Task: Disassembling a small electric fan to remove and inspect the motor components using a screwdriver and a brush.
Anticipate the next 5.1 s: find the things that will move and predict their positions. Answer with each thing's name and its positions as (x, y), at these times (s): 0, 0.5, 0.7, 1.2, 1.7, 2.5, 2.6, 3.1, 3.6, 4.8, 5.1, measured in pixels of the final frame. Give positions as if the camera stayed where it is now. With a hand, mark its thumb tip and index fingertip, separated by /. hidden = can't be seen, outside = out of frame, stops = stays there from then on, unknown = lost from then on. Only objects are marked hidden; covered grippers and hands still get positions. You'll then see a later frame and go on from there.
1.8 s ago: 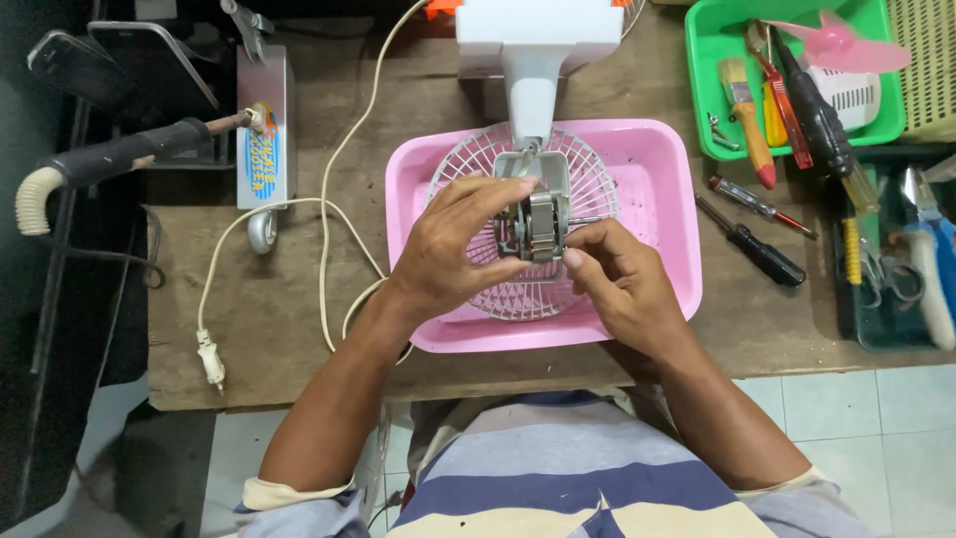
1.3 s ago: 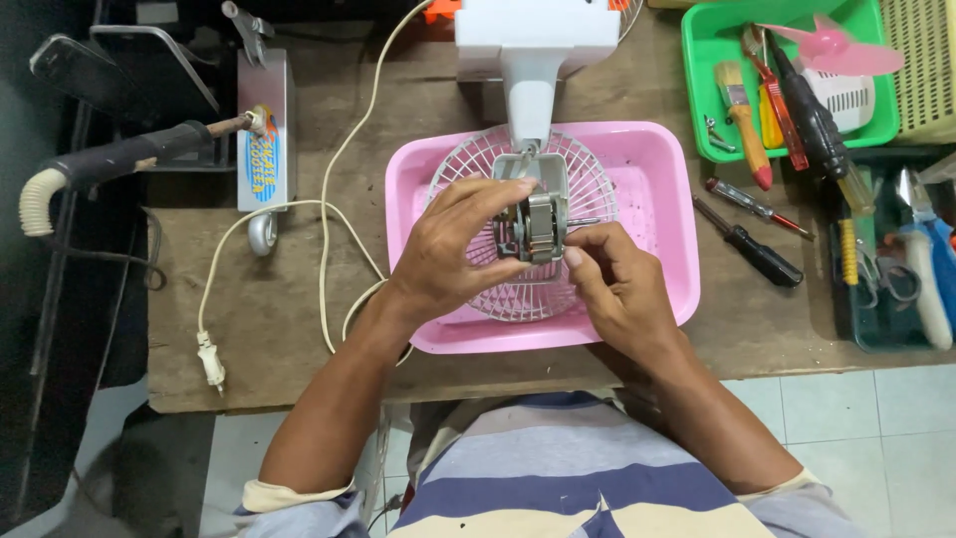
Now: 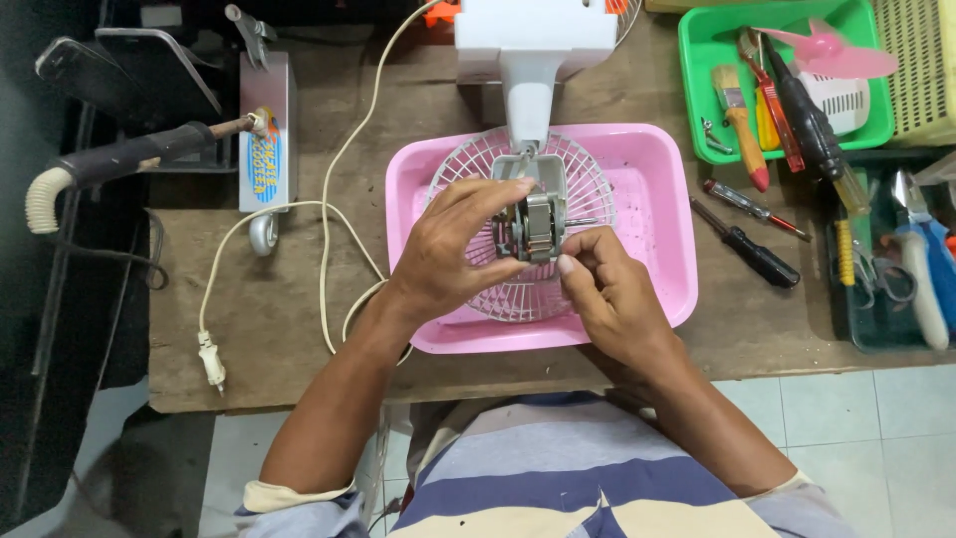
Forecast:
black-handled screwdriver: (747, 247) (747, 247) (747, 247) (749, 253) (729, 208) (690, 175) (686, 174) (671, 176) (664, 181) stops
right hand: (567, 260)/(563, 255) (668, 228)/(669, 222) (764, 230)/(767, 222) (743, 256)/(755, 239) (735, 229)/(728, 192) (680, 198)/(676, 169) (678, 198)/(673, 172) (675, 198)/(668, 172) (670, 200)/(660, 175) (669, 201)/(660, 182) (669, 217)/(672, 182)

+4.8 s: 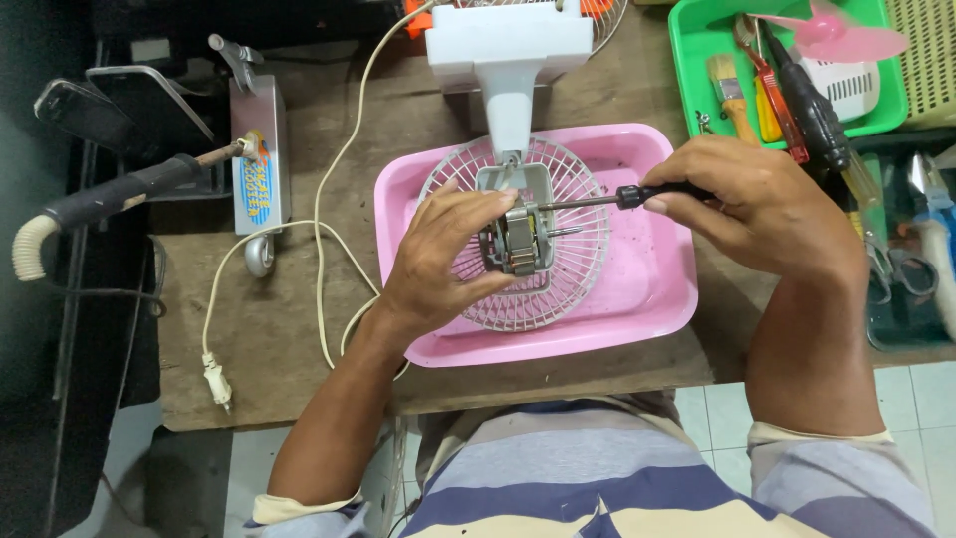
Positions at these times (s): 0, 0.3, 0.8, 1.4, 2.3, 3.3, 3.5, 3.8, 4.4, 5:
left hand: (523, 282)/(506, 202) (523, 281)/(506, 201) (525, 282)/(506, 201) (519, 279)/(503, 200) (518, 279)/(502, 200) (517, 279)/(501, 199) (519, 279)/(503, 199) (519, 281)/(504, 199) (542, 297)/(482, 204) (549, 254)/(487, 216)
right hand: (653, 208)/(644, 188) (656, 223)/(657, 186) (653, 223)/(661, 191) (652, 206)/(648, 191) (670, 207)/(671, 168) (676, 186)/(678, 187) (690, 175)/(665, 174) (679, 182)/(674, 181) stops

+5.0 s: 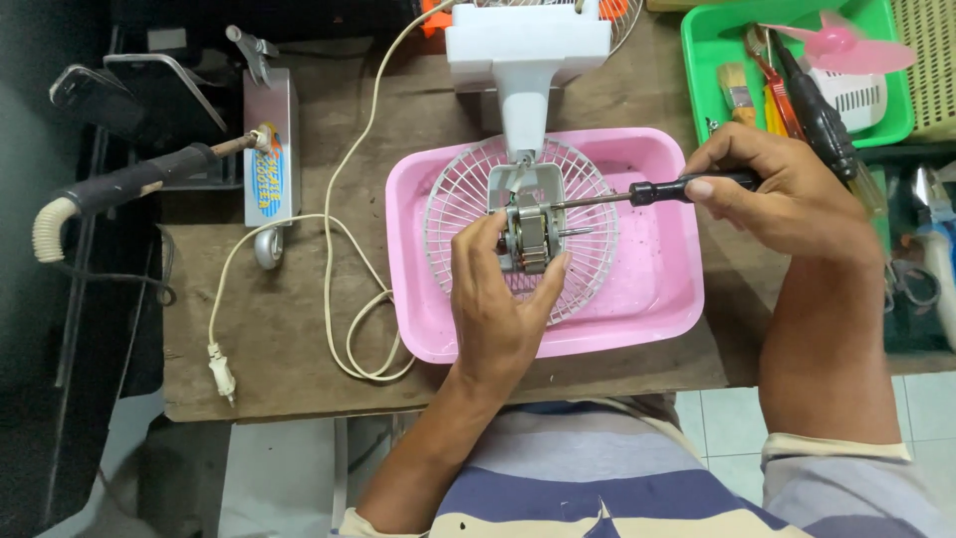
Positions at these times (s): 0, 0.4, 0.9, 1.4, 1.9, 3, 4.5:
black-handled screwdriver: (647, 193) (646, 199) (644, 204) (645, 203) (643, 201) (643, 206) (664, 253)
left hand: (562, 253)/(502, 213) (557, 248)/(505, 216) (557, 248)/(505, 214) (556, 250)/(501, 214) (554, 253)/(504, 214) (554, 252)/(504, 213) (553, 272)/(501, 222)
right hand: (693, 186)/(689, 181) (674, 226)/(679, 168) (680, 201)/(665, 186) (670, 226)/(675, 193) (665, 213)/(662, 186) (651, 236)/(661, 203) (665, 275)/(662, 246)

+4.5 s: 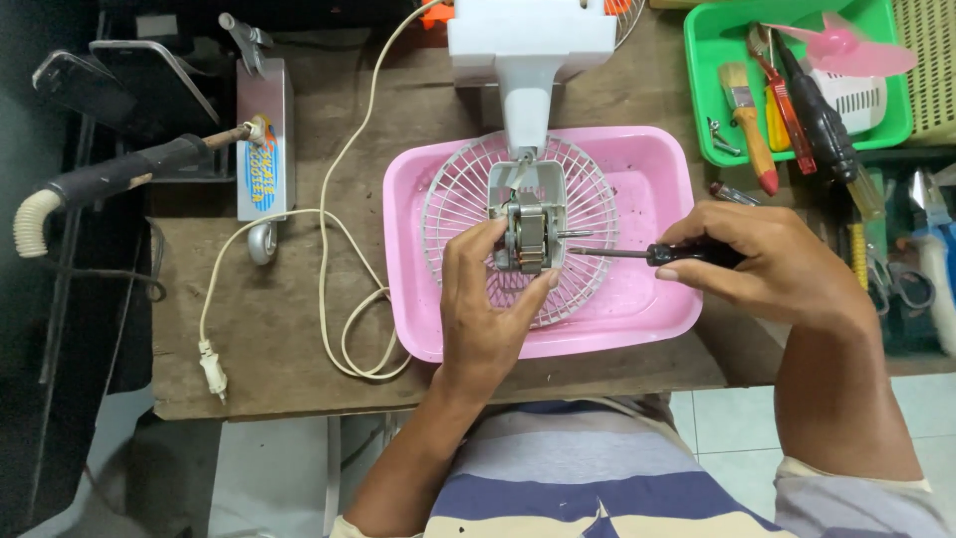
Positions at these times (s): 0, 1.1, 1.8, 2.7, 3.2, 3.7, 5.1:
black-handled screwdriver: (665, 256) (642, 265) stops
left hand: (554, 273)/(502, 222) (542, 281)/(507, 268) stops
right hand: (665, 277)/(663, 248) (641, 287)/(641, 258) (646, 270)/(637, 258) (634, 282)/(639, 259) (632, 290)/(645, 255) (637, 260)/(633, 269) (629, 299)/(632, 250)

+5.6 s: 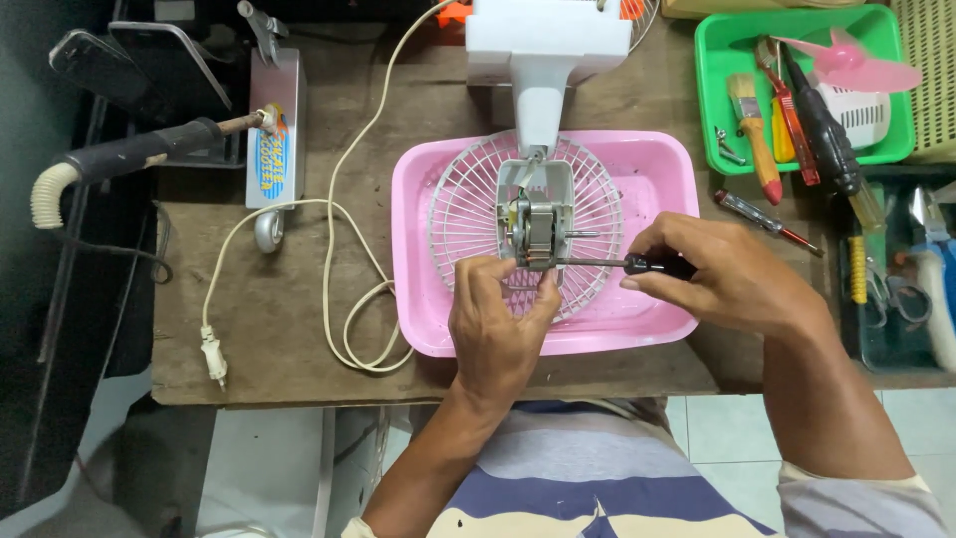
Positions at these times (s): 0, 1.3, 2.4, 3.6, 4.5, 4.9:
black-handled screwdriver: (641, 265) (642, 266) (640, 264) (660, 219) (652, 214) (649, 217)
left hand: (550, 273)/(510, 265) (545, 272)/(510, 267) (548, 272)/(510, 268) (537, 280)/(524, 187) (538, 275)/(513, 207) (538, 275)/(511, 208)
right hand: (632, 286)/(636, 261) (635, 288)/(634, 259) (630, 279)/(628, 268) (650, 243)/(649, 207) (632, 235)/(647, 204) (638, 244)/(642, 205)

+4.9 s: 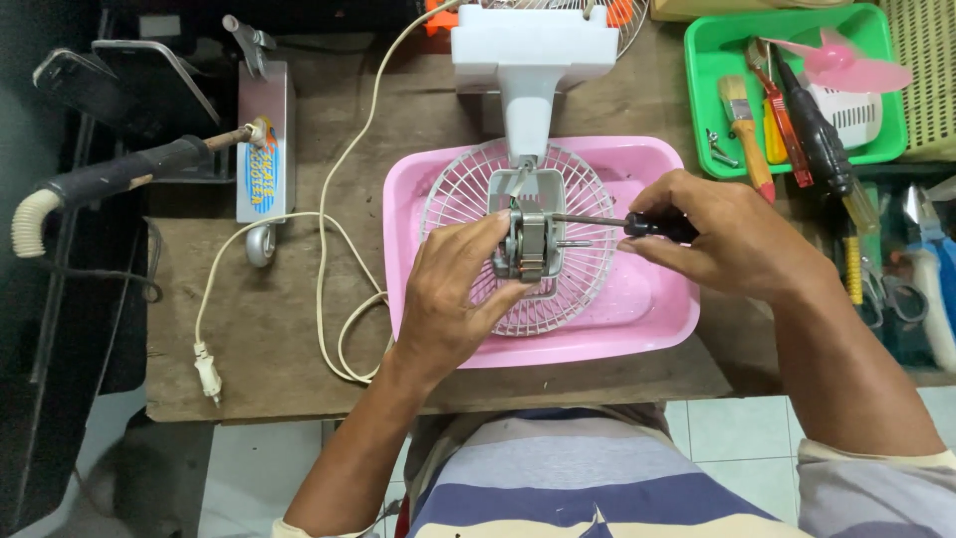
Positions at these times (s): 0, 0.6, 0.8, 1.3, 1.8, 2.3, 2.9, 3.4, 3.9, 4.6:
right hand: (632, 252)/(636, 213) (642, 222)/(634, 218) (634, 247)/(640, 212) (635, 233)/(632, 214) (631, 242)/(635, 212) (628, 244)/(630, 210) (630, 243)/(620, 216) (630, 241)/(618, 218) (630, 237)/(612, 216) (626, 246)/(612, 218)

